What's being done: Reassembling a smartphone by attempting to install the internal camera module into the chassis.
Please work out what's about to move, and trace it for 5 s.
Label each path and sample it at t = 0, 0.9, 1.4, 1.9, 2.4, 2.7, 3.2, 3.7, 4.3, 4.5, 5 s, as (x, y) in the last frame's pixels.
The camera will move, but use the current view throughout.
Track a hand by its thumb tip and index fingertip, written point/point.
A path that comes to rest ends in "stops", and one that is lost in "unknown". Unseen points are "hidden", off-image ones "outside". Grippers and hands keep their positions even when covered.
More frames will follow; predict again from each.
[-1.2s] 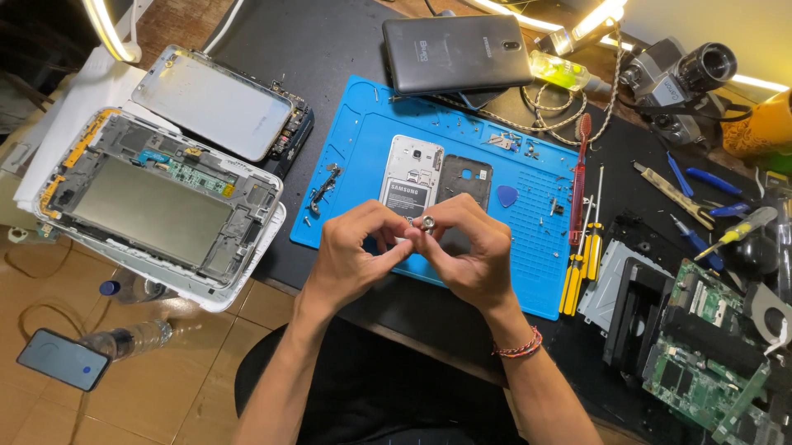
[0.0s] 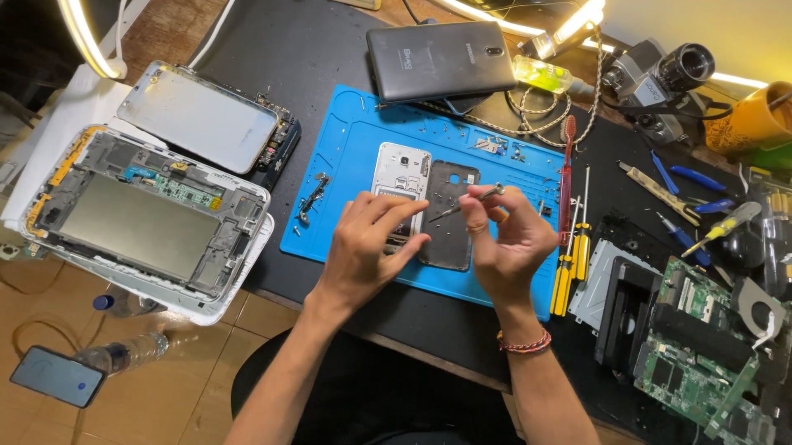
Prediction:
silver precision screwdriver: (468, 203) (402, 230) (400, 231) (396, 236) (393, 233) (397, 233) (407, 231) (398, 229) (404, 223) stops
left hand: (423, 235)/(426, 206) (386, 238)/(390, 233) (388, 239)/(392, 234) (388, 239)/(393, 236) (388, 241)/(386, 243) (394, 243)/(395, 237) (388, 242)/(390, 238) (390, 240)/(388, 241) (385, 242)/(379, 233) (368, 250)/(383, 231) (379, 250)/(376, 247)
right hand: (464, 197)/(470, 189) (389, 230)/(386, 227) (388, 229)/(386, 229) (383, 234)/(385, 236) (386, 234)/(386, 230) (386, 237)/(380, 232) (380, 236)/(385, 230) (384, 236)/(381, 227) (390, 232)/(381, 223) (396, 232)/(387, 221) (399, 236)/(391, 222)

